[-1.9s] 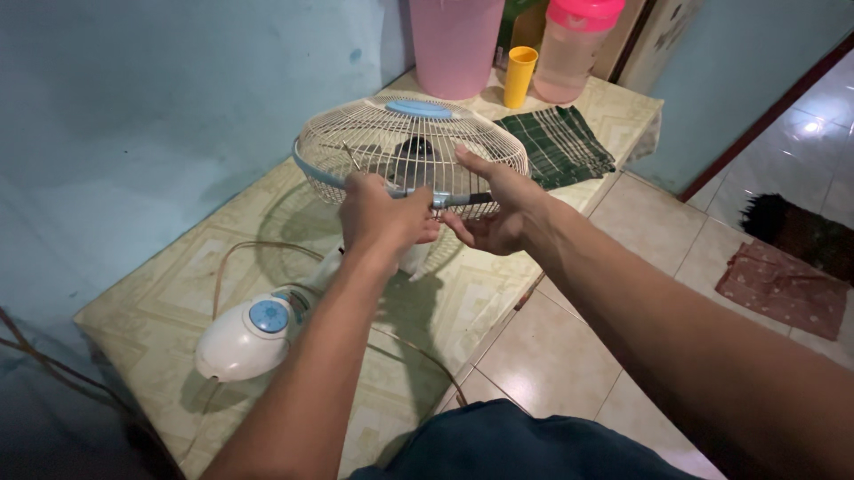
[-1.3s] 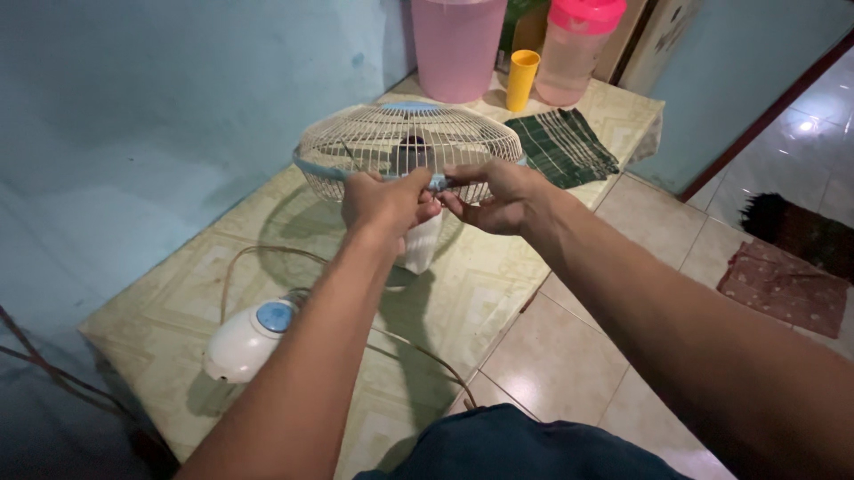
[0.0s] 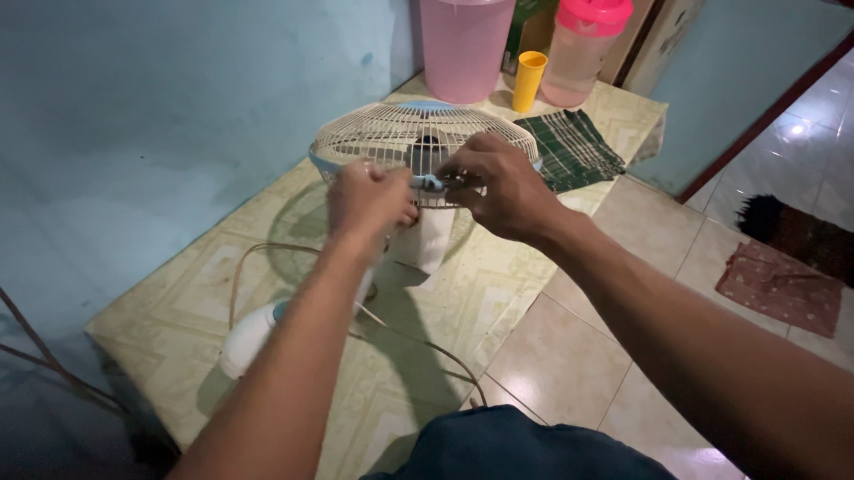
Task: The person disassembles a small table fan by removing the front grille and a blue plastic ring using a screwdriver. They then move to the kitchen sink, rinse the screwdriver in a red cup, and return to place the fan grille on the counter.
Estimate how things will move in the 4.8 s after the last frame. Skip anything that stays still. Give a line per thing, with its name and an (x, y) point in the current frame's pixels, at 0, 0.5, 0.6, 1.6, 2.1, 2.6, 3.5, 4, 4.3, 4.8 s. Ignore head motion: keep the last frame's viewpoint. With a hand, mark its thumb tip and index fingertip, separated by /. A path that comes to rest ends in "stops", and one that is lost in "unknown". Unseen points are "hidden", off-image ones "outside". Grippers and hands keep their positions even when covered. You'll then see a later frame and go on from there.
white table fan with wire grille: (419, 217) (416, 209) (417, 209) (426, 199) (408, 198) (419, 190) (382, 183) stops
blue plastic ring: (420, 181) (420, 177) (421, 176) (447, 151) (421, 130) (487, 66) (594, 146) (807, 353) outside outside
small screwdriver: hidden (291, 130) (285, 129) (331, 107) (340, 143) (345, 174) (512, 94) (846, 176) outside outside
left hand: (405, 177)/(401, 186) (354, 135)/(308, 133) (346, 126)/(305, 139) (392, 119)/(340, 118) (404, 145)/(340, 147) (424, 179)/(355, 175) (575, 118)/(551, 118) outside outside outside
right hand: (450, 200)/(443, 177) (454, 198)/(455, 174) (453, 198)/(454, 173) (474, 181)/(486, 159) (434, 148)/(446, 129) (466, 23)/(483, 32) (634, 142)/(663, 127) outside outside unknown

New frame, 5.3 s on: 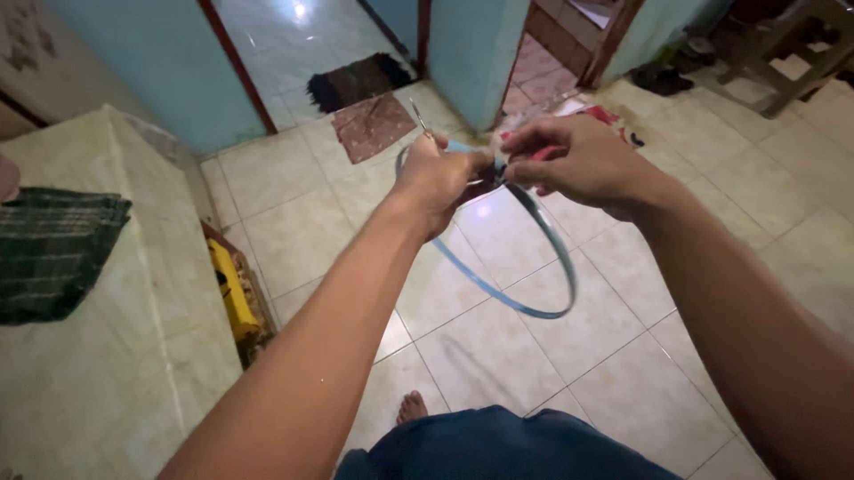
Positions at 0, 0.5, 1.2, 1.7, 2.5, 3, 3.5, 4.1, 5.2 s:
blue plastic ring: (487, 227) (450, 227) (451, 222) (511, 208) (547, 240) (496, 204) (460, 183) (446, 172) (442, 182)
small screwdriver: (426, 129) (475, 148) (513, 98) (519, 88) (532, 66) (524, 57) (510, 92) (512, 90) (509, 109)
left hand: (488, 153)/(453, 138) (504, 206)/(485, 172) (463, 200)/(469, 157) (409, 174)/(444, 139) (375, 82)/(404, 97) (398, 87)/(411, 98) (442, 87)/(428, 88) (450, 105)/(442, 89) (454, 119)/(437, 101)
right hand: (512, 172)/(507, 152) (473, 158)/(468, 150) (521, 50)/(508, 77) (523, 169)/(523, 129) (498, 84)/(505, 131) (527, 76)/(513, 74) (496, 108)/(485, 91) (503, 112)/(499, 91) (516, 106)/(511, 124)

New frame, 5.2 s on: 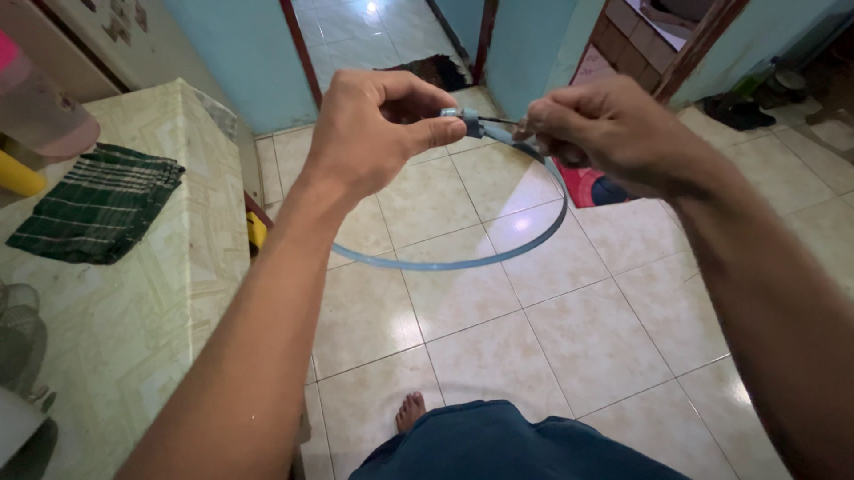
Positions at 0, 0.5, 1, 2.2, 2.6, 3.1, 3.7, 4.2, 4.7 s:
blue plastic ring: (443, 191) (447, 190) (424, 186) (433, 194) (445, 221) (448, 206) (442, 201) (449, 205) (455, 209)
small screwdriver: (523, 125) (521, 126) (525, 124) (548, 123) (545, 124) (544, 120) (546, 126) (552, 127) (559, 116)
left hand: (462, 130)/(448, 110) (467, 131)/(456, 111) (470, 120)/(451, 94) (482, 129)/(478, 102) (476, 126)/(475, 106) (481, 122)/(476, 106) stops
right hand: (529, 123)/(524, 141) (528, 128)/(523, 147) (531, 132)/(525, 146) (556, 99)/(551, 141) (556, 111)/(546, 149) (557, 103)/(542, 136) (560, 126)/(552, 140) (565, 121)/(553, 138) (576, 98)/(563, 153)

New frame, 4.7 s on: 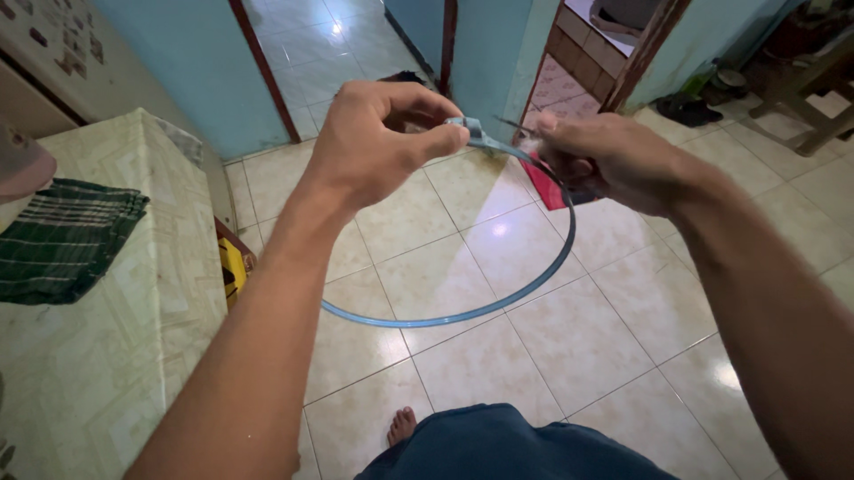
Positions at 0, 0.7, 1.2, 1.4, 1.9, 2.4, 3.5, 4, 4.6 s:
blue plastic ring: (438, 227) (448, 229) (404, 252) (406, 267) (412, 294) (418, 300) (436, 245) (456, 248) (452, 246)
small screwdriver: (531, 133) (527, 121) (561, 98) (560, 101) (533, 100) (538, 104) (525, 160) (528, 142) (529, 141)
left hand: (461, 139)/(456, 126) (481, 153)/(477, 130) (485, 129)/(509, 98) (493, 116)/(510, 97) (522, 124)/(530, 141) (521, 130)/(529, 154) (481, 196)/(484, 171) (474, 163)/(472, 149) (481, 162)/(472, 144)
right hand: (545, 116)/(538, 167) (518, 163)/(512, 151) (559, 135)/(538, 128) (560, 133)/(531, 118) (546, 122)/(519, 135) (537, 134)/(520, 149) (512, 182)/(505, 180) (511, 164)/(498, 154) (506, 166)/(495, 151)

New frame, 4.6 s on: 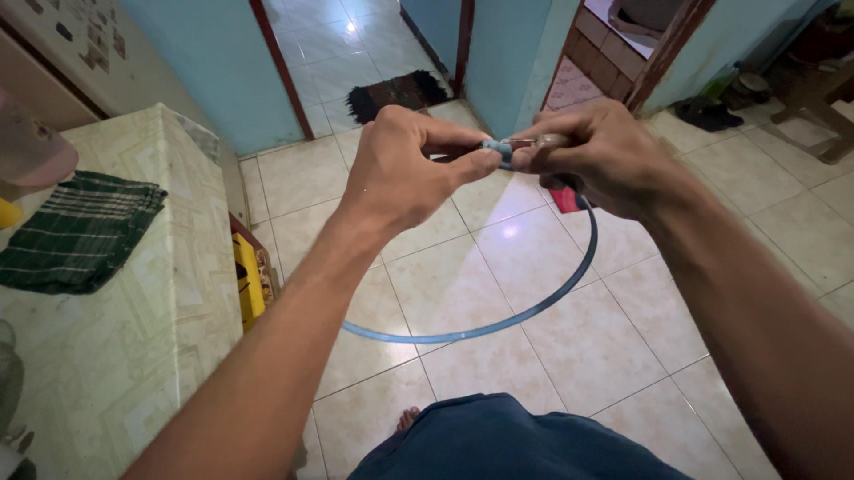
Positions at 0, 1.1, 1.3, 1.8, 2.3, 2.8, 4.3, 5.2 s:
blue plastic ring: (462, 244) (467, 210) (467, 208) (465, 212) (460, 212) (463, 216) (456, 229) (484, 241)
small screwdriver: (543, 141) (540, 106) (534, 104) (535, 102) (537, 114) (538, 126) (537, 147) (556, 153)
left hand: (495, 161)/(486, 142) (468, 116)/(466, 105) (468, 114)/(468, 104) (469, 117)/(469, 107) (471, 124)/(467, 110) (479, 131)/(475, 120) (479, 150)/(477, 138) (502, 160)/(495, 144)
right hand: (519, 166)/(508, 150) (555, 98)/(538, 118) (547, 99)/(533, 118) (549, 93)/(549, 112) (556, 105)/(549, 128) (556, 110)/(548, 143) (551, 136)/(550, 160) (573, 146)/(564, 160)

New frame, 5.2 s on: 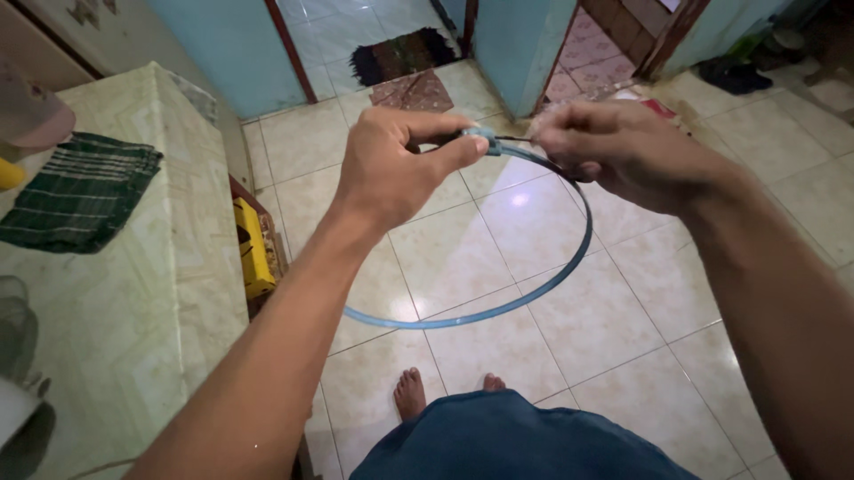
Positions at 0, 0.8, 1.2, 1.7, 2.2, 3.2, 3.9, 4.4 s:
blue plastic ring: (462, 231) (478, 242) (490, 237) (497, 245) (498, 240) (447, 209) (449, 199) (463, 198)
small screwdriver: (536, 139) (540, 137) (571, 55) (585, 72) (604, 77) (502, 98) (504, 79) (495, 85)
left hand: (478, 147)/(473, 130) (488, 149)/(483, 134) (493, 146)/(491, 133) (502, 152)/(496, 140) (498, 152)/(524, 129) (427, 73)/(421, 49) (445, 59)/(442, 35) (444, 65)/(446, 43)
right hand: (554, 131)/(545, 145) (562, 125)/(559, 160) (534, 153)/(542, 128) (537, 158)/(574, 131) (566, 154)/(586, 124) (512, 95)/(505, 129) (514, 71)/(508, 124) (506, 83)/(506, 128)

